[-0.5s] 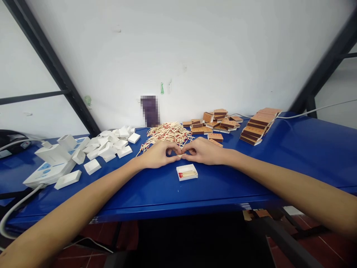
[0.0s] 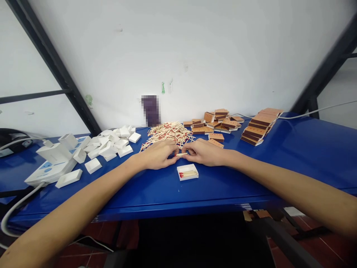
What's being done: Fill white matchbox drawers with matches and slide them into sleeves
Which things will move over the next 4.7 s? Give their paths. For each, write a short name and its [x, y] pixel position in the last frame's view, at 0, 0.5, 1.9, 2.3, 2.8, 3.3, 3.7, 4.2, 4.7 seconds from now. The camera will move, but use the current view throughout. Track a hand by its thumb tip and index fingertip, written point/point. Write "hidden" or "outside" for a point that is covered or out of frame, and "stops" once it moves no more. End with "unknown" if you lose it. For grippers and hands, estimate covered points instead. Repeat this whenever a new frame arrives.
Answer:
white matchbox drawer: [188, 173] [188, 173] [188, 173] [188, 173] [188, 171] [188, 172] [184, 165] [183, 164] [181, 165]
small bunch of red-tipped matches: [182, 155] [181, 154] [181, 150] [186, 164] [188, 167] [187, 168] [184, 163] stops
left hand: [178, 157]/[175, 158] [175, 157]/[172, 157] [178, 156]/[175, 154] [186, 170]/[179, 171] [185, 169]/[178, 165] [185, 171]/[172, 169] [182, 160]/[174, 164] [184, 166]/[174, 163] [177, 162]/[179, 161]
right hand: [183, 157]/[187, 158] [183, 157]/[186, 157] [182, 154]/[187, 156] [187, 169]/[195, 169] [191, 168]/[188, 166] [189, 167]/[188, 168] [183, 163]/[186, 162] [187, 161]/[184, 162] [187, 159]/[184, 161]

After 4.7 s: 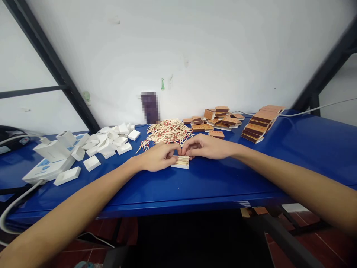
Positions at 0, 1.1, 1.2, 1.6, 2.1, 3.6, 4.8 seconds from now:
left hand: [177, 159]/[179, 158] [177, 152]/[176, 157] [176, 150]/[173, 157] [162, 138]/[160, 145] [162, 148]/[162, 147] [170, 152]/[175, 154] [175, 154]/[173, 154]
right hand: [187, 156]/[184, 158] [187, 160]/[183, 158] [185, 159]/[183, 157] [187, 166]/[184, 160] [192, 145]/[192, 143] [184, 151]/[183, 153] [184, 148]/[179, 150]

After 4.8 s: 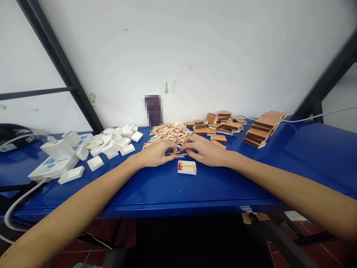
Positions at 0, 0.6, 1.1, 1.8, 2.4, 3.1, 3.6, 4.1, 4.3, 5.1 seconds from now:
left hand: [177, 156]/[175, 157] [174, 154]/[175, 155] [175, 150]/[177, 151] [167, 140]/[175, 140] [176, 146]/[175, 147] [173, 150]/[174, 151] [172, 144]/[171, 147] [174, 149]/[173, 151] [175, 155]/[175, 155] [174, 148]/[176, 150]
right hand: [186, 151]/[181, 153] [186, 152]/[182, 155] [187, 153]/[179, 148] [187, 152]/[179, 155] [188, 151]/[179, 155] [189, 151]/[181, 155] [190, 150]/[179, 152] [191, 150]/[181, 153] [189, 151]/[183, 151] [187, 159]/[187, 161]

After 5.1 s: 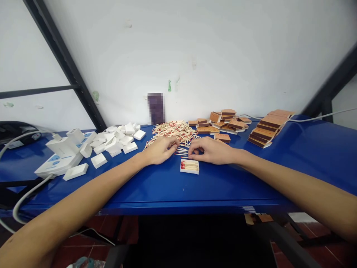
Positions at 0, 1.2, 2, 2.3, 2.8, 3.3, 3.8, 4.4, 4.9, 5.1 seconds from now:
small bunch of red-tipped matches: [183, 153] [183, 152] [182, 153] [183, 153] [183, 152] [183, 151] [181, 149] [182, 146] [187, 146] [188, 153]
left hand: [177, 147]/[179, 149] [179, 153]/[178, 154] [181, 153]/[177, 155] [181, 153]/[178, 154] [182, 153]/[179, 153] [182, 152]/[177, 154] [178, 151]/[176, 152] [183, 149]/[180, 152] [189, 152]/[186, 149] [191, 160]/[187, 152]
right hand: [190, 158]/[190, 159] [186, 152]/[187, 154] [185, 153]/[189, 155] [185, 153]/[190, 156] [186, 152]/[189, 155] [186, 152]/[190, 155] [185, 150]/[188, 153] [186, 148]/[188, 153] [188, 148]/[193, 154] [191, 155]/[195, 159]

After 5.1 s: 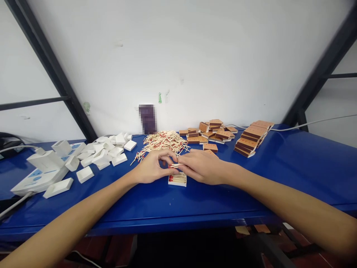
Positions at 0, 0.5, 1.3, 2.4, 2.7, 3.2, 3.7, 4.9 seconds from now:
white matchbox drawer: [177, 179] [177, 179] [175, 179] [175, 175] [174, 173] [173, 172] [174, 172] [176, 169]
small bunch of red-tipped matches: [176, 165] [176, 173] [176, 175] hidden hidden hidden hidden hidden
brown matchbox sleeve: [210, 155] [210, 155] [210, 155] [208, 154] [208, 154] [188, 172] [190, 171] [190, 168]
left hand: [179, 172]/[175, 164] [174, 164]/[174, 165] [174, 173]/[169, 173] [175, 184]/[168, 174] [174, 182]/[167, 172] [173, 180]/[169, 172] [174, 180]/[175, 170] [175, 174]/[181, 166]
right hand: [179, 167]/[184, 171] [178, 175]/[185, 177] [180, 172]/[183, 173] [192, 151]/[194, 153] [205, 157]/[206, 152] [190, 182]/[181, 167] [191, 179]/[181, 166] [191, 177]/[183, 163]

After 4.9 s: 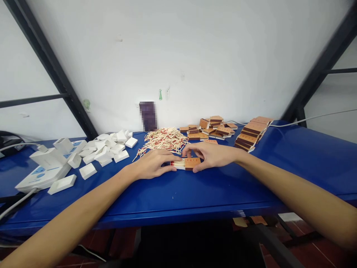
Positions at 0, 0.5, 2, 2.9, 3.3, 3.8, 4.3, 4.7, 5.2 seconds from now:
brown matchbox sleeve: [192, 163] [193, 162] [189, 161] [184, 163] [240, 122] [253, 128] stops
left hand: [177, 170]/[183, 162] [175, 167]/[180, 159] [176, 169]/[178, 157] [182, 166]/[170, 162] [177, 162]/[173, 162] [177, 163]/[175, 167] [171, 156]/[168, 160] [134, 139]/[131, 139] [134, 144]/[135, 138]
right hand: [193, 172]/[185, 158] [194, 169]/[186, 157] [187, 168]/[181, 157] [182, 168]/[174, 163] [230, 127]/[229, 121] [243, 137]/[241, 136] [208, 143]/[206, 143] [194, 142]/[195, 143] [186, 154]/[187, 153]

